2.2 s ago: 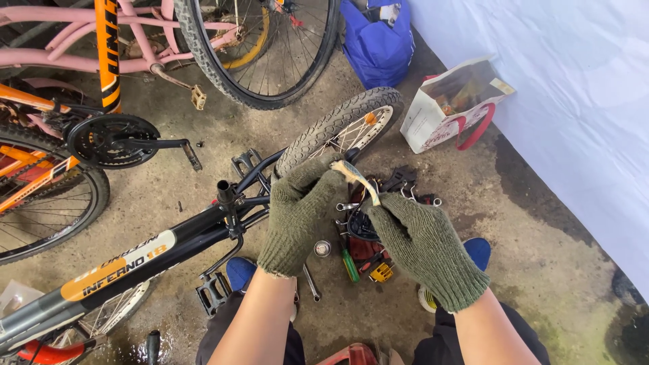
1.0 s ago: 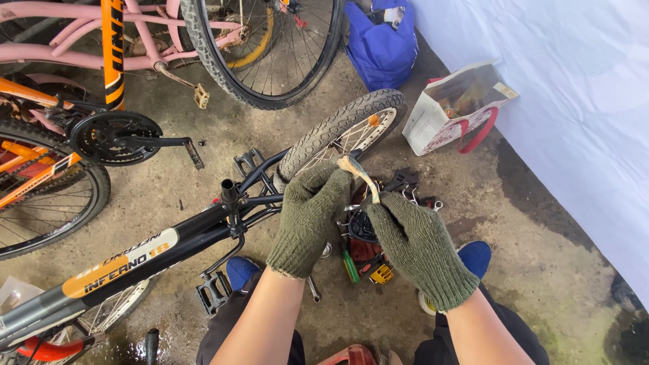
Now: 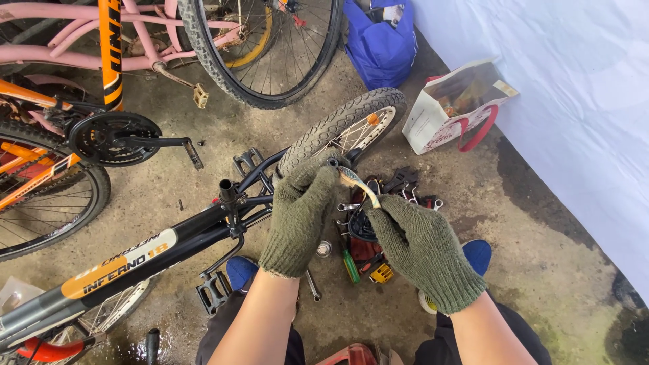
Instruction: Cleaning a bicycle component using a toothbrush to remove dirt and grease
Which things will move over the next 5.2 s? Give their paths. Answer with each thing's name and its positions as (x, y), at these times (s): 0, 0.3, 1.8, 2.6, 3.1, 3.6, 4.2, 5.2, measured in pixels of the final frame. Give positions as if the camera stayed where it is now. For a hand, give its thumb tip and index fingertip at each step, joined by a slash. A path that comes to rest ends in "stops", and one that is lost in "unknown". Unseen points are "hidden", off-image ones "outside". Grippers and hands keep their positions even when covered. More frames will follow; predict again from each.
left hand: (329, 171)/(334, 162) (342, 174)/(346, 156) (327, 177)/(337, 166) (330, 179)/(338, 168) (352, 184)/(360, 175) (339, 172)/(353, 171) (366, 182)/(372, 180) (328, 168)/(340, 168)

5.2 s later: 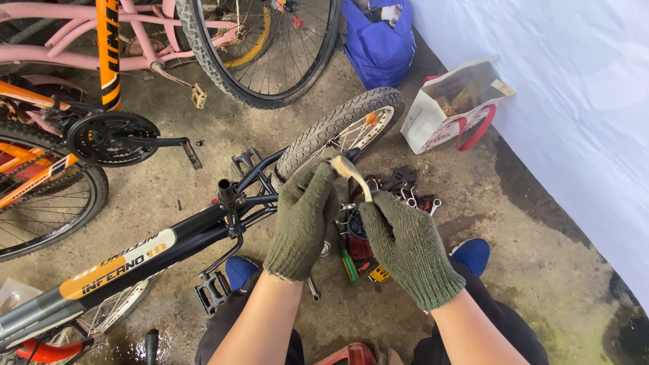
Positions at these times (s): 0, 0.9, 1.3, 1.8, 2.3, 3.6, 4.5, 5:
left hand: (325, 168)/(337, 168) (338, 159)/(342, 167) (336, 165)/(340, 168) (341, 169)/(345, 188) (337, 172)/(345, 184) (330, 160)/(338, 156) (334, 166)/(343, 172) (350, 175)/(356, 173)
right hand: (367, 214)/(367, 202) (367, 213)/(366, 201) (353, 221)/(360, 199) (366, 207)/(368, 204) (365, 211)/(368, 209) (360, 212)/(369, 191) (366, 211)/(367, 207) (371, 205)/(373, 200)

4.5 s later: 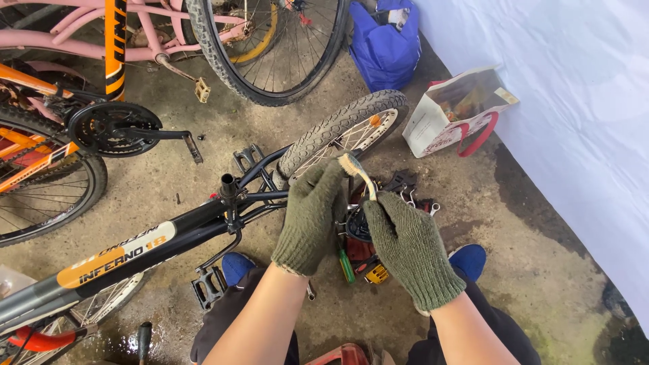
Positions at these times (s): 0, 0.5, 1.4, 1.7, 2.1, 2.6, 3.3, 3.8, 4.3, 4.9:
cream and teal toothbrush: (369, 184) (376, 175) (369, 180) (370, 179) (372, 181) (371, 183) (369, 184) (398, 180) stops
small metal bicycle part: hidden hidden hidden hidden hidden hidden hidden (356, 170) (381, 189) hidden
left hand: (340, 165)/(349, 172) (356, 175)/(362, 173) (349, 172)/(358, 187) (355, 174)/(363, 173) (345, 166)/(355, 172) (349, 171)/(358, 175) (344, 172)/(349, 185) (354, 170)/(362, 169) (378, 189)/(378, 199) (366, 195)/(380, 185)
right hand: (371, 212)/(371, 208) (376, 206)/(377, 201) (369, 210)/(371, 210) (361, 216)/(366, 194) (372, 211)/(371, 209) (359, 236)/(368, 205) (368, 214)/(370, 213) (363, 210)/(383, 192) (386, 207)/(395, 193) (387, 208)/(391, 189)

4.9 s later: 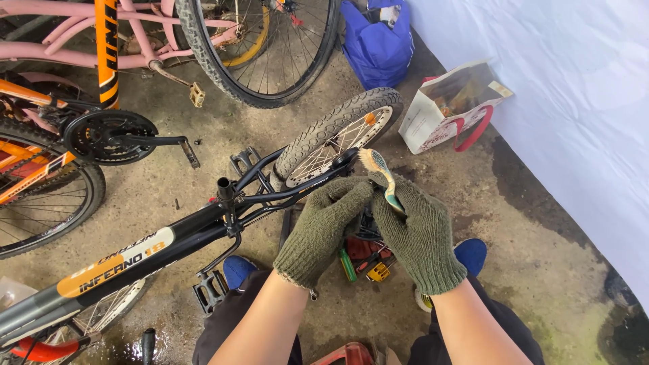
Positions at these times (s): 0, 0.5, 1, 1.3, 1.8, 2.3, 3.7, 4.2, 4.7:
cream and teal toothbrush: (389, 180) (369, 182) (368, 180) (369, 179) (363, 183) (367, 176) (361, 180) stops
left hand: (359, 192)/(373, 182) (340, 167)/(343, 164) (348, 170)/(351, 165) (345, 168)/(348, 170) (330, 167)/(336, 169) (353, 176)/(357, 180) (340, 163)/(342, 169) (336, 167)/(338, 170) (337, 175)/(347, 174)
right hand: (381, 204)/(385, 185) (357, 219)/(366, 190) (367, 211)/(366, 204) (369, 212)/(368, 202) (365, 215)/(362, 202) (370, 209)/(365, 192) (356, 214)/(358, 208) (338, 224)/(348, 201) (349, 219)/(348, 217)

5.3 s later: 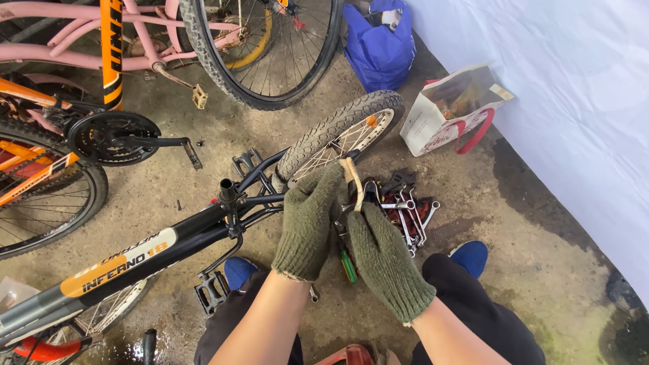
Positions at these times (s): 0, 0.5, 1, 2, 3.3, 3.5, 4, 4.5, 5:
left hand: (333, 175)/(342, 168) (352, 178)/(361, 182) (343, 179)/(354, 181) (352, 172)/(352, 182) (361, 170)/(358, 180) (344, 168)/(345, 177) (335, 172)/(344, 170) (354, 168)/(353, 178) (338, 166)/(340, 174)
right hand: (353, 225)/(349, 224) (357, 218)/(350, 215) (352, 221)/(348, 218) (354, 219)/(347, 217) (358, 216)/(350, 210) (353, 220)/(346, 219) (354, 225)/(347, 228) (358, 218)/(349, 211) (354, 224)/(346, 226)

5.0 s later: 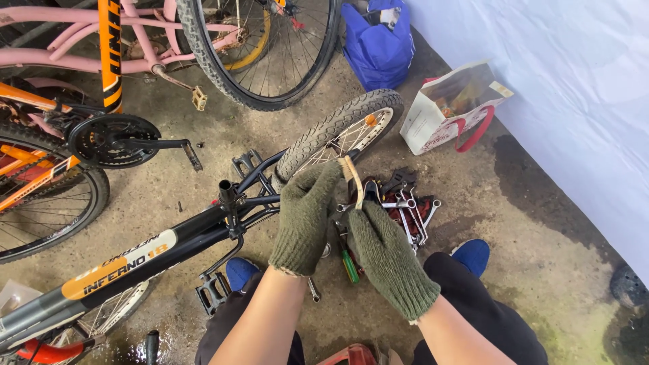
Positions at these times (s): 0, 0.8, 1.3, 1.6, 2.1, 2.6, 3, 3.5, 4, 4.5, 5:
cream and teal toothbrush: (360, 187) (363, 182) (363, 186) (363, 187) (366, 182) (370, 187) (377, 187) (382, 191) (376, 189) (378, 190) (410, 167)
small metal bicycle part: hidden hidden hidden hidden hidden hidden hidden (351, 163) (349, 159) (351, 158) (382, 181)
left hand: (335, 166)/(339, 174) (353, 172)/(356, 186) (343, 170)/(346, 178) (346, 169)/(346, 178) (350, 171)/(352, 177) (339, 172)/(340, 174) (361, 175)/(362, 175) (351, 170)/(352, 180) (347, 168)/(348, 169) (345, 162)/(349, 172) (369, 189)/(382, 186)
right hand: (353, 223)/(345, 225) (356, 221)/(346, 218) (355, 221)/(346, 224) (357, 220)/(349, 226) (363, 220)/(352, 213) (377, 230)/(365, 213) (390, 230)/(377, 211) (392, 224)/(380, 213) (379, 223)/(375, 214) (380, 219)/(372, 204) (385, 200)/(388, 178)

